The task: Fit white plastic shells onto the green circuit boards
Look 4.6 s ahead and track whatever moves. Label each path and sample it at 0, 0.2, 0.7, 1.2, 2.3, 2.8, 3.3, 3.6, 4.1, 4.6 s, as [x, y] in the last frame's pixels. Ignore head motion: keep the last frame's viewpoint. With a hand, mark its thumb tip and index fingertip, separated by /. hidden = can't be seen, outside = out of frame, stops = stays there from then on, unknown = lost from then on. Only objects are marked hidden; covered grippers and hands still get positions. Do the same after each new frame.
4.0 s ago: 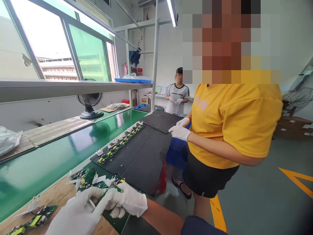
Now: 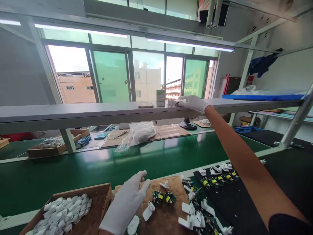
green circuit board with white plug: [157, 197] [157, 197] [157, 197] [157, 197] [157, 197] [155, 201] outside outside [154, 234] [157, 231]
left hand: [147, 181]/[147, 173] [147, 179]/[146, 171] [130, 183]/[135, 178] [143, 224]/[130, 215] [153, 213]/[147, 200] [153, 214]/[152, 210] [148, 207]/[153, 217] [157, 220]/[165, 229] [153, 218]/[161, 229] [159, 223]/[162, 218]
right hand: [178, 103]/[178, 99] [181, 101]/[181, 96] [189, 213]/[189, 221] outside/[181, 233] outside [164, 219]/[161, 208] [157, 233]/outside [162, 225]/[161, 213] outside/[154, 224] [163, 234]/[154, 210]

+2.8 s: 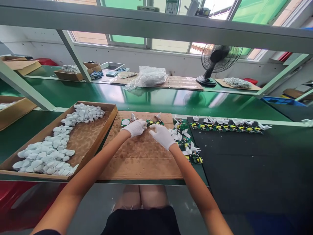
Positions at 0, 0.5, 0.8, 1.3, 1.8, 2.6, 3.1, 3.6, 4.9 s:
green circuit board with white plug: [149, 123] [142, 137] [144, 137] [141, 135] [143, 132] [145, 135] stops
left hand: [145, 128]/[145, 127] [141, 121]/[143, 127] [146, 129]/[150, 135] [143, 127]/[147, 134] [146, 128]/[149, 130] [145, 130]/[148, 132] [150, 134]/[152, 134] [148, 133]/[151, 133] [146, 132]/[150, 135]
right hand: [152, 132]/[151, 126] [144, 134]/[145, 138] [149, 133]/[150, 128] [145, 136]/[144, 130] [146, 133]/[144, 123] [144, 135]/[144, 130] [148, 133]/[145, 131] [148, 130]/[145, 130] [146, 136]/[144, 130]

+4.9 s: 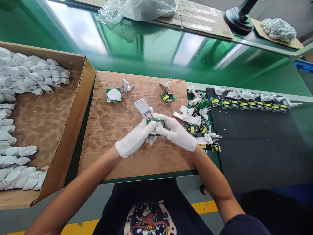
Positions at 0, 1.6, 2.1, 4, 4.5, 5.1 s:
green circuit board with white plug: [156, 127] [149, 99] [136, 95] hidden [136, 95] [136, 95]
green circuit board with white plug: [168, 97] hidden [164, 96] hidden hidden [152, 127]
white plastic shell: [156, 126] [148, 98] hidden hidden [136, 93] [136, 93]
left hand: [156, 121]/[159, 122] [113, 96]/[125, 96] [126, 94]/[137, 102] unknown
right hand: [155, 129]/[150, 114] [142, 110]/[147, 91] [162, 97]/[162, 87] outside/[12, 168] unknown

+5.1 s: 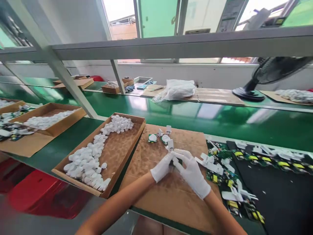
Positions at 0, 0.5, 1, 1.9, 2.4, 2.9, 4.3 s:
left hand: [175, 151]/[178, 155] [178, 154]/[178, 155] [174, 152]/[179, 161] [181, 160]/[182, 161] [177, 156]/[180, 159] [177, 154]/[177, 160] [176, 155]/[182, 161]
right hand: [176, 159]/[172, 152] [183, 157]/[179, 145] [173, 160]/[174, 160] [179, 155]/[177, 159] [173, 161]/[172, 159] [176, 159]/[172, 166] [172, 163]/[174, 156]

